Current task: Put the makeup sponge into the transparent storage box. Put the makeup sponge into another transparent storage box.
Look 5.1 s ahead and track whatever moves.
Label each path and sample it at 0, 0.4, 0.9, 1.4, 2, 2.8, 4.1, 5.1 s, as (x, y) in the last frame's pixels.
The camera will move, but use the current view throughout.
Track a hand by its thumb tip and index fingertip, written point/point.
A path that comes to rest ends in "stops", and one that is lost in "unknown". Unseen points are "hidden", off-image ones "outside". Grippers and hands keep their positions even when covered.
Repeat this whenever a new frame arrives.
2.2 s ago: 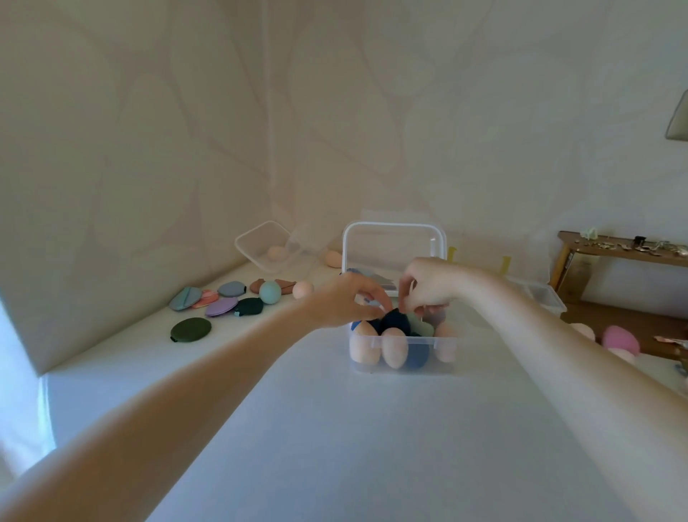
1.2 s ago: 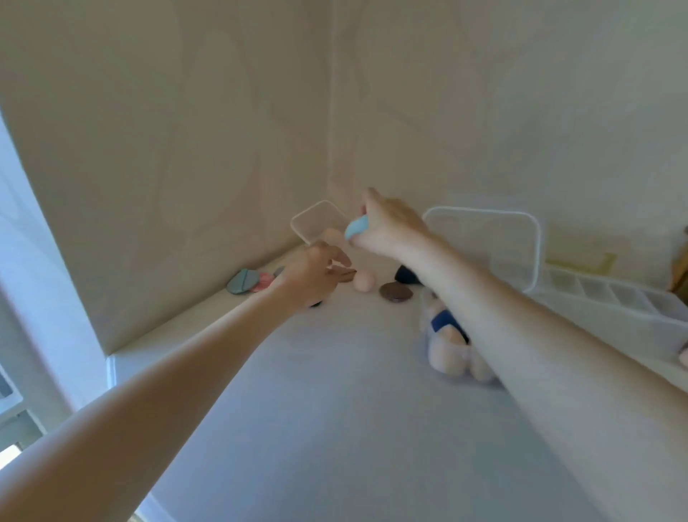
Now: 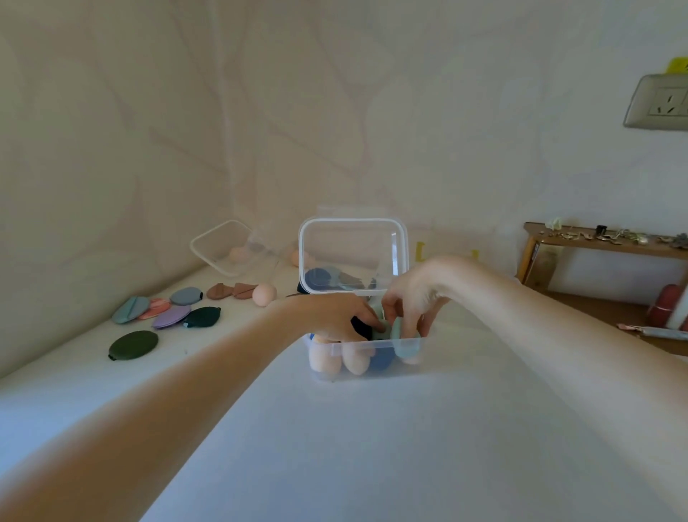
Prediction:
transparent lidded storage box: (363, 347) (363, 347) (363, 347) (363, 347) (363, 347) (363, 347) (369, 353) (311, 318)
light teal makeup sponge: (404, 338) (402, 340) (403, 341) (401, 350) (401, 351) (376, 353) stops
left hand: (376, 344)/(389, 333) (392, 340)/(382, 340) (378, 333)/(380, 338) (378, 333)/(380, 335) (385, 344)/(374, 340) (350, 271)/(357, 272) (345, 356)/(341, 333) (203, 272)/(215, 262)
right hand: (402, 348)/(391, 328) (394, 343)/(381, 335) (400, 345)/(389, 335) (392, 352)/(396, 340) (395, 353)/(396, 338) (410, 262)/(401, 269) (397, 363)/(413, 352) (278, 278)/(287, 275)

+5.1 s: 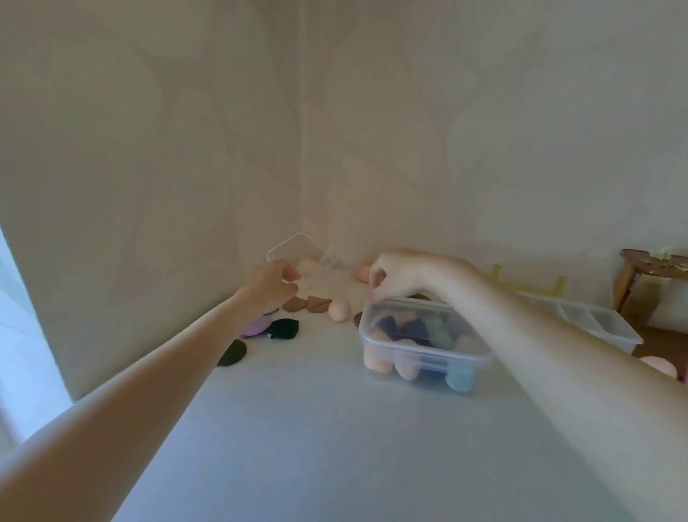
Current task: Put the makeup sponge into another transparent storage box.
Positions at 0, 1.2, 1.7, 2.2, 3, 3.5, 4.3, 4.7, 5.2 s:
transparent lidded storage box: (323, 257) (360, 227) (493, 253) (582, 367) (599, 400) stops
peach makeup sponge: (340, 310) (464, 296) (582, 313) (602, 309) (499, 358) (502, 368) (514, 369) (522, 375) (528, 380)
peach makeup sponge: (658, 367) (658, 367) (658, 367) (658, 367) (658, 367) (663, 361) (672, 350) (579, 367) (560, 377)
left hand: (289, 286)/(298, 276) (375, 234)/(371, 231) (490, 284)/(491, 283) (593, 409)/(583, 398) (494, 336)/(496, 331) (510, 364)/(509, 337) (514, 362)/(512, 332) (520, 361)/(517, 330) (530, 355)/(533, 318)
right hand: (368, 297)/(374, 294) (451, 315)/(454, 312) (570, 306)/(572, 306) (594, 325)/(597, 283) (504, 364)/(494, 340) (576, 342)/(543, 351) (671, 347)/(658, 349) (565, 376)/(563, 366) (554, 374)/(565, 362)

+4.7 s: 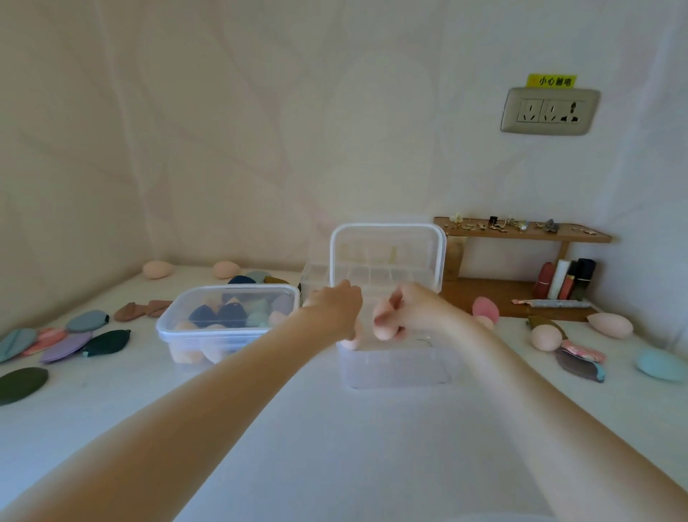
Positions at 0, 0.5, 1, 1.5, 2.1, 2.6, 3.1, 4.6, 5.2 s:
peach makeup sponge: (386, 320) (376, 331) stops
light teal makeup sponge: (493, 347) (493, 347) (493, 347) (450, 285) (400, 330) stops
peach makeup sponge: (484, 323) (484, 323) (484, 323) (484, 323) (484, 323) (484, 323) (452, 309) (423, 328) (422, 331)
left hand: (348, 324)/(347, 297) (353, 317)/(355, 284) (372, 327)/(376, 306) (372, 329)/(383, 306) (383, 334)/(386, 305) (386, 318)/(389, 300) (403, 325)/(400, 308) (397, 316)/(392, 301) (429, 305)/(433, 295)
right hand: (379, 330)/(379, 321) (374, 329)/(383, 318) (471, 302)/(471, 293) (444, 285)/(429, 279) (406, 323)/(392, 316) (394, 322)/(396, 317) (445, 314)/(437, 292) (428, 322)/(419, 310) (491, 290)/(476, 286)

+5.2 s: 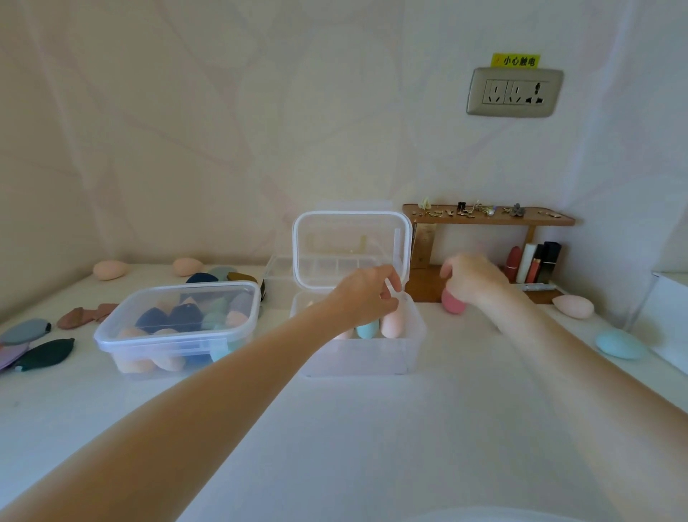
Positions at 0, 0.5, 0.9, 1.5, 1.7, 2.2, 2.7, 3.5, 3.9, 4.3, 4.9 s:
bright pink makeup sponge: (454, 299) (428, 250) (372, 291) (310, 333) (308, 335) (308, 337) (310, 336) (311, 328) (311, 336) stops
peach makeup sponge: (508, 324) (508, 324) (508, 324) (508, 324) (508, 324) (508, 324) (508, 324) (481, 288) (468, 270) (353, 329) (342, 336)
left hand: (396, 297)/(399, 286) (384, 296)/(396, 298) (343, 279)/(356, 279) (296, 285)/(314, 286) (299, 295)/(312, 293) (319, 317)/(321, 298) (309, 306)/(315, 303) (476, 294)/(475, 300) (434, 274)/(437, 280) (330, 328)/(328, 323) (323, 316)/(328, 310)
right hand: (459, 278)/(444, 275) (422, 248)/(438, 241) (363, 284)/(360, 293) (316, 336)/(315, 327) (316, 333)/(312, 324) (324, 336)/(325, 320) (335, 324)/(322, 326) (504, 324)/(495, 306) (452, 263)/(468, 249) (345, 331)/(341, 313) (339, 329)/(339, 321)

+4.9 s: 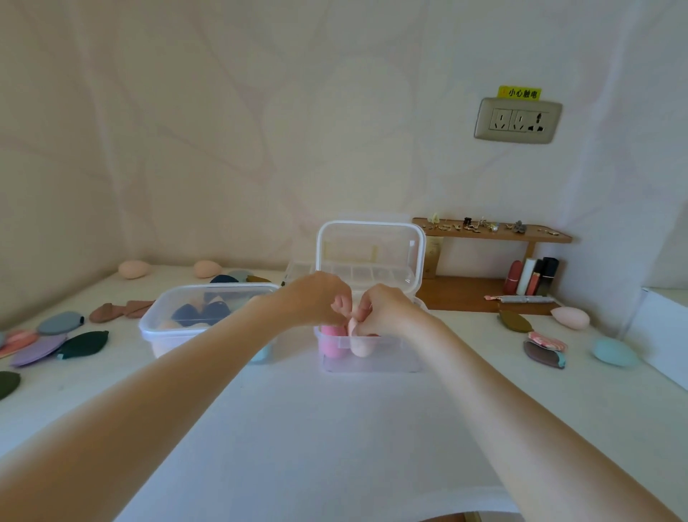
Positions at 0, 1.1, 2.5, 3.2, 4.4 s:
pale pink makeup sponge: (571, 317) hidden (394, 321) (388, 340) (383, 334)
light teal makeup sponge: (615, 352) hidden (429, 317) hidden (405, 337)
left hand: (344, 317)/(348, 312) (537, 316)/(540, 317) (373, 333)/(377, 321) (378, 328)/(381, 317) (381, 323)/(377, 322)
right hand: (359, 329)/(358, 322) (571, 295)/(572, 294) (383, 321)/(392, 322) (377, 332)/(392, 324) (411, 334)/(401, 323)

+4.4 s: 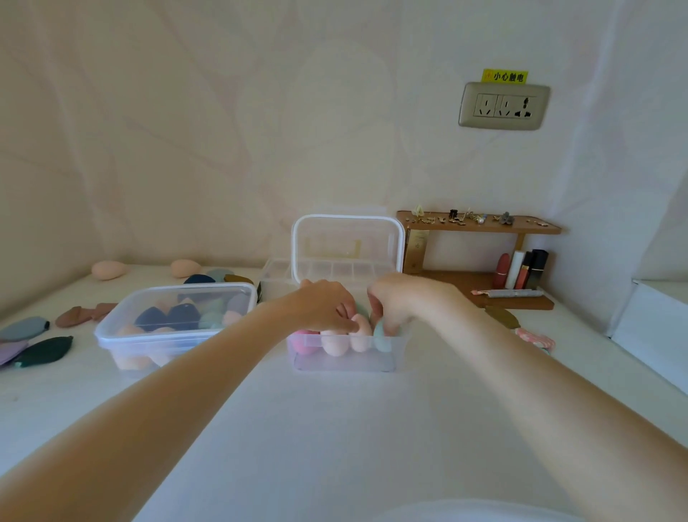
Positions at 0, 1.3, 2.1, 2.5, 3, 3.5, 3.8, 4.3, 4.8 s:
navy blue makeup sponge: (199, 279) (199, 279) (195, 285) (214, 237) (319, 318) (314, 331) (313, 335) (306, 344) (312, 345)
left hand: (357, 323)/(354, 321) (342, 265)/(355, 269) (164, 269)/(183, 266) (193, 230)/(210, 224) (302, 306)/(311, 307) (307, 312)/(307, 313) (308, 308)/(307, 309) (308, 311)/(310, 310) (183, 252)/(193, 256)
right hand: (387, 334)/(378, 322) (372, 259)/(360, 269) (197, 275)/(185, 292) (199, 241)/(198, 224) (312, 309)/(313, 318) (313, 334)/(305, 329) (320, 340)/(315, 325) (318, 339)/(314, 332) (201, 264)/(192, 273)

